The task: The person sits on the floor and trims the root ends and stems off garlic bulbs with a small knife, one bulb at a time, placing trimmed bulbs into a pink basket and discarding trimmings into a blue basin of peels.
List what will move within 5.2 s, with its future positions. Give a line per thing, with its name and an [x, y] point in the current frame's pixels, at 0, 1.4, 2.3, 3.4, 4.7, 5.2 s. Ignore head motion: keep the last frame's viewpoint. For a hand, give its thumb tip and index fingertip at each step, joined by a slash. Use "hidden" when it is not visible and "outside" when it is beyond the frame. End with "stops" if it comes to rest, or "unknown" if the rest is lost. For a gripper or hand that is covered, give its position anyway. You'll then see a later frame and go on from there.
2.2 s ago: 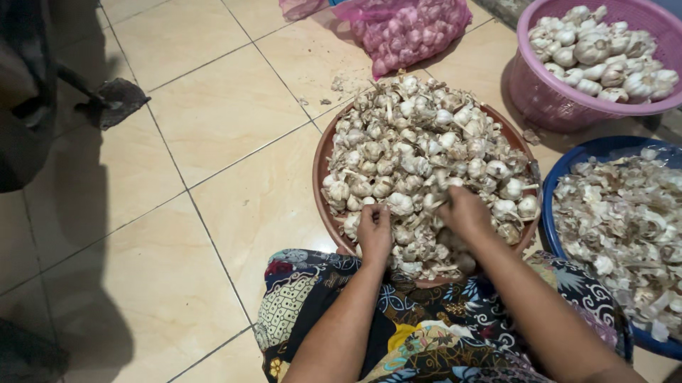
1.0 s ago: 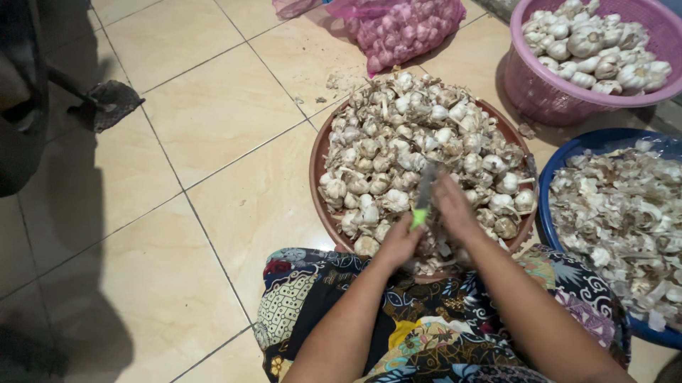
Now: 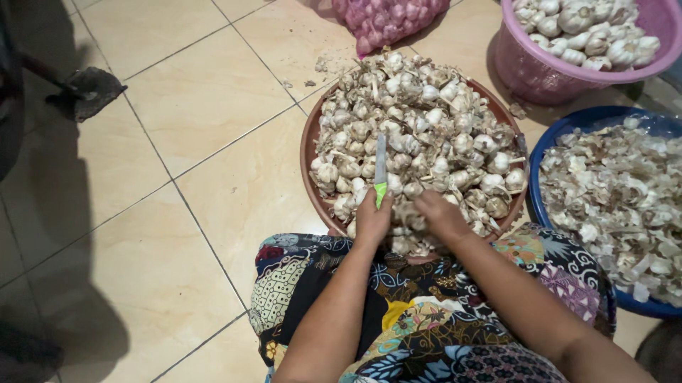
small knife with green handle: [380, 172] [388, 194] [389, 203] [446, 199] [454, 172] [524, 169]
left hand: [390, 193]/[384, 194] [395, 198]/[390, 194] [400, 208]/[393, 207] [435, 221]/[430, 206] [424, 200]/[426, 184] [421, 200]/[409, 184]
right hand: [415, 215]/[408, 199] [399, 250]/[402, 231] [402, 263]/[408, 254] [428, 197]/[418, 189] [435, 157]/[432, 166] [524, 164]/[517, 152]

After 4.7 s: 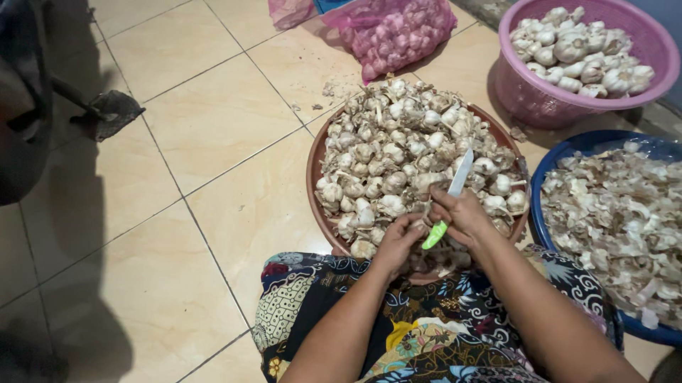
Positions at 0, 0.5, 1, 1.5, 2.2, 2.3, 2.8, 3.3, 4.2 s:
small knife with green handle: [451, 198] [519, 195] [474, 211] [435, 224] [447, 219] [442, 222] [440, 219] [448, 222] [481, 162]
left hand: [423, 224]/[425, 208] [419, 224]/[408, 208] [421, 227]/[411, 221] [430, 238]/[421, 223] [413, 218]/[412, 213] [415, 219]/[414, 215] [428, 237]/[418, 211] [418, 221]/[418, 216] [396, 193]/[393, 193]
right hand: [433, 183]/[430, 191] [519, 191]/[512, 180] [427, 224]/[423, 214] [434, 198]/[428, 196] [426, 216]/[424, 205] [421, 222]/[419, 211] [417, 221]/[420, 215] [425, 218]/[418, 216] [458, 158]/[459, 148]

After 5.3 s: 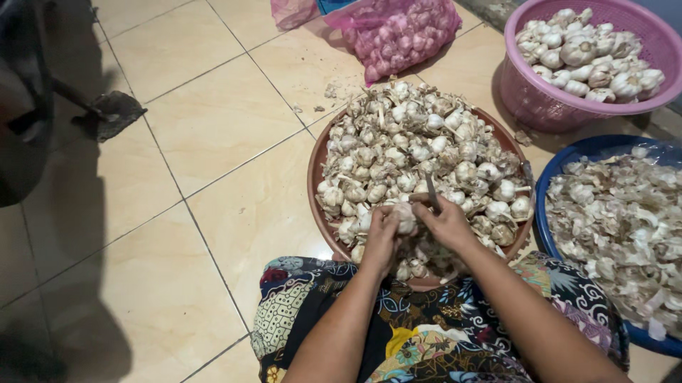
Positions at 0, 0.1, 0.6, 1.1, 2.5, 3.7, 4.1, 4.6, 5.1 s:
small knife with green handle: [435, 204] hidden hidden hidden [415, 229] [447, 220] [432, 231] [447, 222] [433, 220]
large white garlic bulb: [404, 218] [405, 217] [398, 227] [405, 230] [408, 236] [410, 226] [407, 244] [406, 227] [416, 227]
left hand: [396, 213]/[398, 206] [401, 216]/[397, 209] [392, 216]/[396, 208] [402, 219]/[404, 209] [415, 234]/[402, 222] [400, 220]/[402, 211] [401, 223]/[402, 230] [402, 219]/[406, 221] [409, 222]/[401, 219]
right hand: [407, 210]/[407, 197] [405, 225]/[410, 200] [412, 228]/[411, 208] [415, 218]/[414, 205] [418, 220]/[418, 220] [423, 218]/[427, 208] [407, 226]/[412, 228] [420, 222]/[421, 210] [413, 226]/[414, 212]

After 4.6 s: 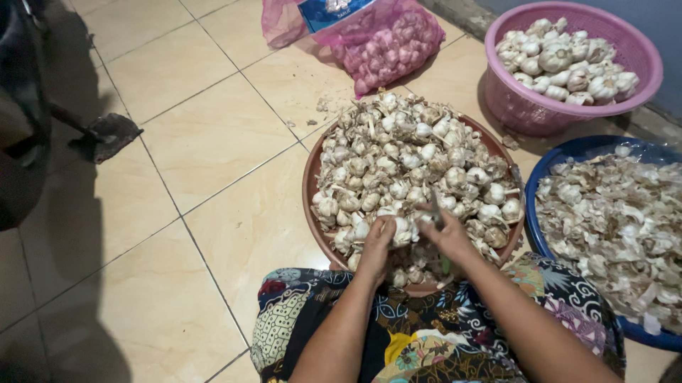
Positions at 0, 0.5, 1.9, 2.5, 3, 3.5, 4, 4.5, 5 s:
small knife with green handle: [439, 222] [425, 221] [436, 217] [428, 224] [430, 224] [428, 227] [428, 223] [432, 222] [435, 224]
left hand: [395, 222]/[399, 223] [402, 225]/[395, 222] [424, 243]/[404, 220] [399, 218]/[391, 211] [408, 229]/[396, 213] [410, 229]/[394, 210] [408, 227]/[393, 209] [414, 232]/[394, 209] [414, 237]/[401, 211]
right hand: [412, 224]/[413, 212] [405, 227]/[406, 214] [411, 206]/[410, 212] [417, 221]/[409, 204] [421, 223]/[413, 205] [418, 223]/[408, 205] [420, 219]/[415, 205] [422, 223]/[414, 203] [417, 225]/[416, 213]

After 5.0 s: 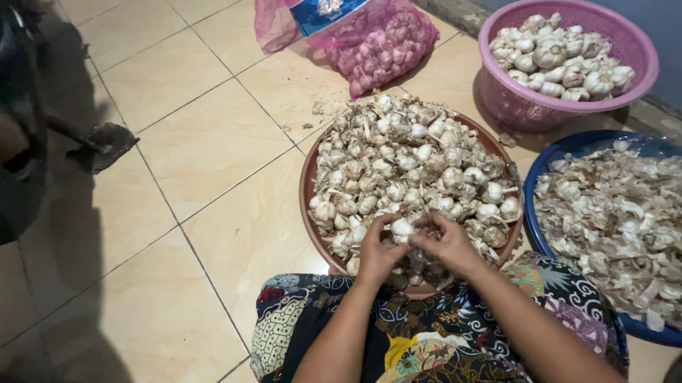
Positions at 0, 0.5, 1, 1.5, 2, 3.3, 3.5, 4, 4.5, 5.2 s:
small knife with green handle: [430, 231] [425, 232] [420, 233] [428, 233] [476, 214] [452, 198] [445, 212] [421, 221] [404, 237] [429, 235]
large white garlic bulb: [402, 229] [407, 232] [392, 221] [397, 229] [454, 194] hidden hidden hidden hidden hidden
white garlic bulb: hidden hidden hidden hidden hidden [454, 174] [420, 218] [388, 231] [397, 242] [406, 242]
left hand: [410, 245]/[396, 218] [415, 247]/[400, 220] [397, 231]/[384, 214] [401, 231]/[389, 220] [401, 222]/[401, 226] [406, 232]/[401, 227] [411, 228]/[406, 215] [390, 228]/[388, 223] [387, 232]/[394, 229] [408, 242]/[401, 229]
right hand: [412, 233]/[411, 220] [422, 223]/[424, 219] [417, 235]/[406, 217] [415, 242]/[411, 210] [462, 185]/[459, 190] [440, 193]/[444, 183] [422, 205]/[432, 207] [410, 212]/[405, 199] [406, 237]/[396, 220] [413, 199]/[411, 194]

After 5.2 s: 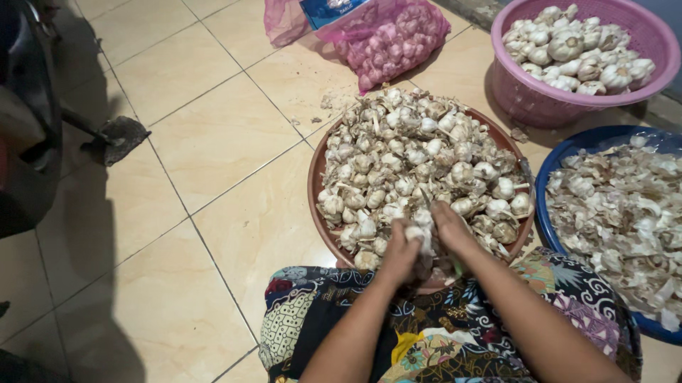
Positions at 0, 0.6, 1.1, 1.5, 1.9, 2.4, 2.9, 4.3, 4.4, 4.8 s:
small knife with green handle: [440, 229] [428, 230] [432, 224] [434, 221] [437, 216] [446, 218] [436, 222] [464, 216] [489, 213] [551, 126]
white garlic bulb: [417, 236] [409, 234] [410, 236] [411, 238] [416, 233] [425, 233] [414, 230] [444, 214] [471, 193] [585, 46]
left hand: [419, 236]/[411, 223] [399, 219]/[402, 222] [400, 227]/[399, 218] [404, 221]/[405, 229] [420, 234]/[405, 217] [428, 245]/[412, 219] [427, 242]/[404, 218] [417, 221]/[416, 227] [418, 220]/[417, 226] [411, 213]/[409, 217]
right hand: [425, 192]/[422, 188] [401, 227]/[409, 208] [408, 213]/[417, 203] [410, 221]/[412, 219] [415, 212]/[418, 212] [419, 212]/[415, 212] [414, 219]/[416, 207] [433, 217]/[443, 208] [460, 190]/[466, 192] [527, 107]/[537, 102]

